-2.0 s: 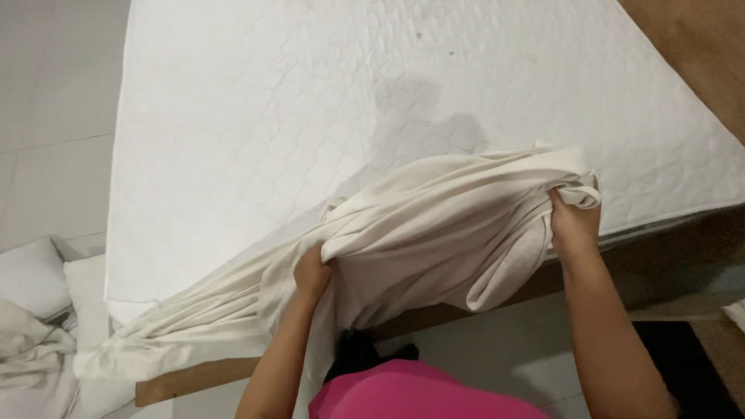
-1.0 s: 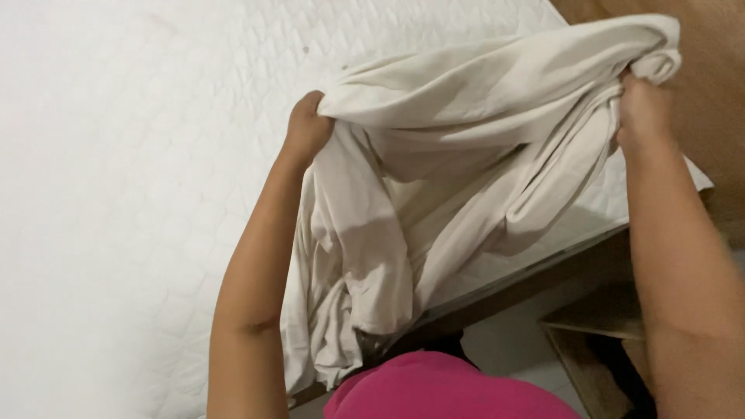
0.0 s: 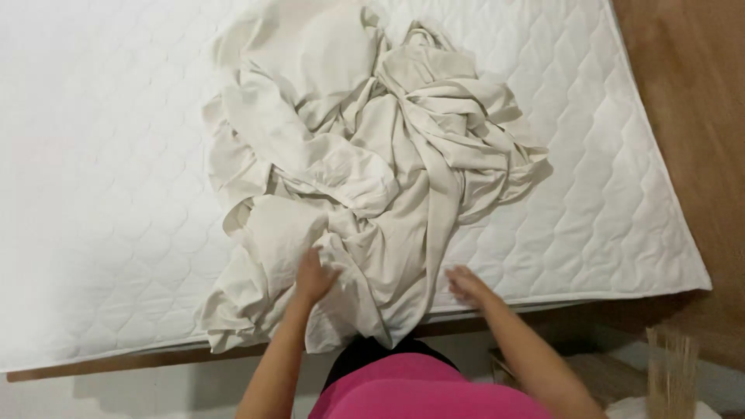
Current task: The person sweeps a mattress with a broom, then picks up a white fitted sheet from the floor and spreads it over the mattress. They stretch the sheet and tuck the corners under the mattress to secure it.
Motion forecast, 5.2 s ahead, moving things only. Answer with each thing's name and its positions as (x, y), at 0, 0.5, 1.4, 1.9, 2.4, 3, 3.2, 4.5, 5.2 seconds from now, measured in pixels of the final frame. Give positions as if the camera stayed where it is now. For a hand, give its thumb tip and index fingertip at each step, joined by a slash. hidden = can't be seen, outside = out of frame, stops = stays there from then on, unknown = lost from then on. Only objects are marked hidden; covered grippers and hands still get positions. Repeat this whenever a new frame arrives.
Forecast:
off-white fitted sheet: (355, 175) (372, 173) (398, 175) (405, 172) (403, 155) (382, 151) (370, 163) (377, 211) (404, 265)
left hand: (337, 264)/(318, 247) (341, 279)/(335, 275) (369, 280)/(358, 247) (467, 254)/(477, 242) (238, 288)/(231, 262) (344, 308)/(323, 300) (351, 308)/(322, 299) (445, 223)/(441, 221) (543, 273)/(543, 255)
right hand: (446, 268)/(453, 263) (507, 204)/(493, 201) outside/(738, 182) (519, 242)/(504, 236) (504, 208)/(506, 205) (496, 174)/(511, 145) (486, 176)/(493, 155) (719, 247)/(697, 236) (601, 270)/(592, 272)

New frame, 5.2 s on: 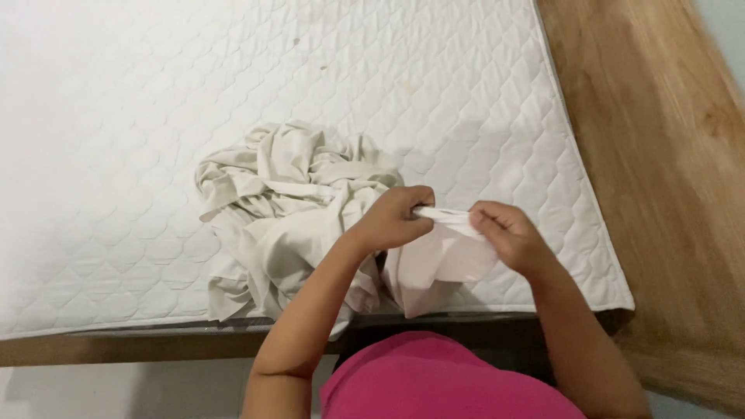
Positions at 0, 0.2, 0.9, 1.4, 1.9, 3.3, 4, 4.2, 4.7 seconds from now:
off-white fitted sheet: (320, 221) (329, 224) (349, 168) (345, 174) (374, 180) (400, 193) (389, 215) (387, 220) (376, 192)
left hand: (431, 231)/(433, 218) (394, 252)/(397, 216) outside (436, 244)/(431, 235) (390, 225)/(374, 215) (373, 182)/(377, 177) (398, 247)/(372, 212) (368, 215)/(353, 195) (383, 143)/(367, 96)
right hand: (470, 225)/(467, 229) (507, 212)/(504, 227) (502, 267)/(502, 255) (543, 267)/(536, 255) outside (695, 260)/(711, 230) (531, 279)/(513, 267) (554, 279)/(536, 265) (550, 237)/(545, 236)

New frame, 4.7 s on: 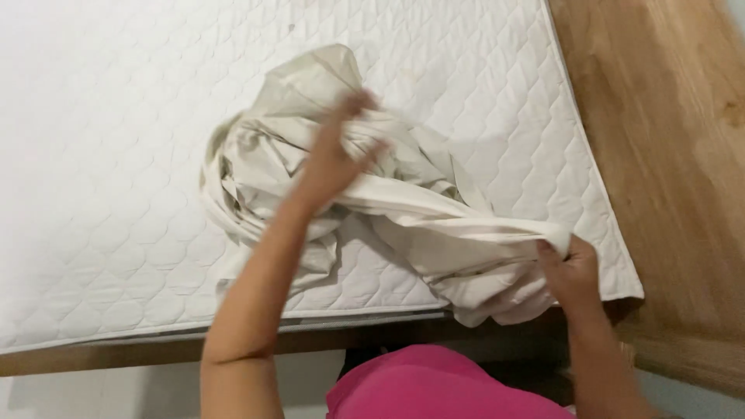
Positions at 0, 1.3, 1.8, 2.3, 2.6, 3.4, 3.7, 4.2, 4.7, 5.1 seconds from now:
off-white fitted sheet: (367, 192) (357, 187) (380, 197) (379, 206) (353, 211) (413, 201) (420, 194) (440, 179) (431, 173) (409, 174)
left hand: (372, 145)/(354, 96) (345, 202)/(341, 194) (262, 179)/(262, 157) (59, 166)/(62, 162) (309, 175)/(301, 161) (368, 212)/(371, 204) (391, 152)/(394, 150) (637, 194)/(635, 173) (493, 198)/(493, 183) (472, 255)/(470, 248)
right hand: (543, 241)/(539, 240) (589, 278)/(595, 266) (691, 233)/(700, 232) unknown

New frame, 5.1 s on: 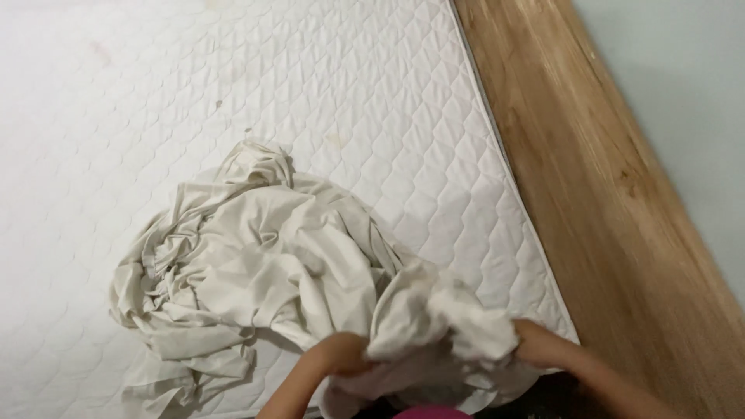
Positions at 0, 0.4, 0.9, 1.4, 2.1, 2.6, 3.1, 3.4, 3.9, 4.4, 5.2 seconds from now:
off-white fitted sheet: (303, 274) (348, 263) (362, 202) (341, 229) (329, 250) (291, 299) (256, 332) (319, 383) (280, 336) (260, 331) (289, 290)
left hand: (365, 366)/(367, 353) (346, 181)/(335, 160) (384, 275)/(364, 247) (376, 317)/(375, 317) (157, 280)/(125, 279) outside/(435, 411) (380, 374)/(376, 381) (412, 297)/(392, 300) outside/(415, 418) (341, 300)/(339, 295) (302, 332)/(294, 326)
right hand: (513, 347)/(503, 332) (517, 149)/(523, 149) (469, 242)/(485, 217) (506, 341)/(522, 330) (517, 362)/(508, 356) outside outside outside outside outside/(494, 409) (582, 316)/(564, 298)

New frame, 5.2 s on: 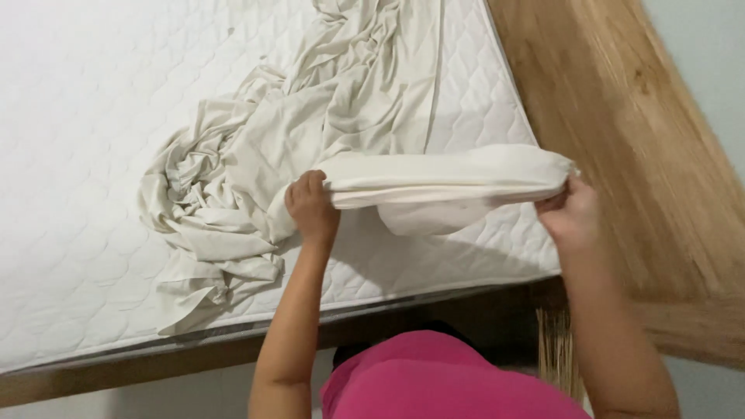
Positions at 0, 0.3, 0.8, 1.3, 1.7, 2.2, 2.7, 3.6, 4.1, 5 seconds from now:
off-white fitted sheet: (314, 151) (335, 148) (342, 154) (338, 164) (362, 175) (343, 175) (364, 166) (349, 178) (334, 197) (304, 186)
left hand: (329, 184)/(322, 174) (253, 170)/(253, 164) (400, 239)/(403, 239) (392, 192)/(408, 184) (331, 219)/(344, 207) (401, 233)/(404, 229) (273, 206)/(286, 188) (321, 237)/(326, 231) (222, 172)/(234, 162) (62, 248)/(84, 238)
right hand: (574, 169)/(558, 157) (703, 118)/(683, 107) (540, 202)/(522, 196) (560, 225)/(544, 214) (603, 216)/(600, 203) (427, 272)/(421, 247) (507, 248)/(494, 240) (345, 297)/(335, 270) (421, 281)/(411, 258) (396, 252)/(408, 217)

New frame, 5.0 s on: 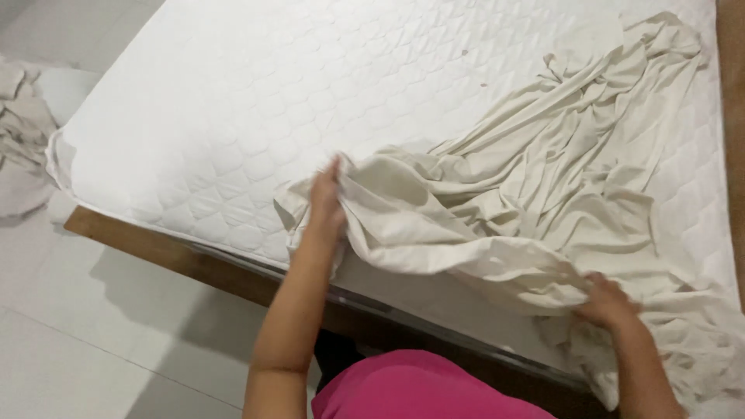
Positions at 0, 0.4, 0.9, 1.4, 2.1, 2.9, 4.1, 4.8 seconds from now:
off-white fitted sheet: (530, 204) (491, 218) (445, 197) (446, 187) (430, 220) (381, 242) (180, 189) (184, 192)
left hand: (338, 163)/(348, 162) (368, 206)/(377, 206) (344, 63)/(358, 56) (227, 125)/(231, 119) (202, 174)/(205, 170) (166, 149)/(178, 150) outside (54, 187)/(77, 191)
right hand: (563, 305)/(589, 279) (369, 267)/(372, 253) (440, 256)/(429, 232) (476, 257)/(491, 245) (357, 280)/(363, 262) (253, 264)/(265, 275) (146, 263)/(152, 261) (106, 252)/(117, 249)

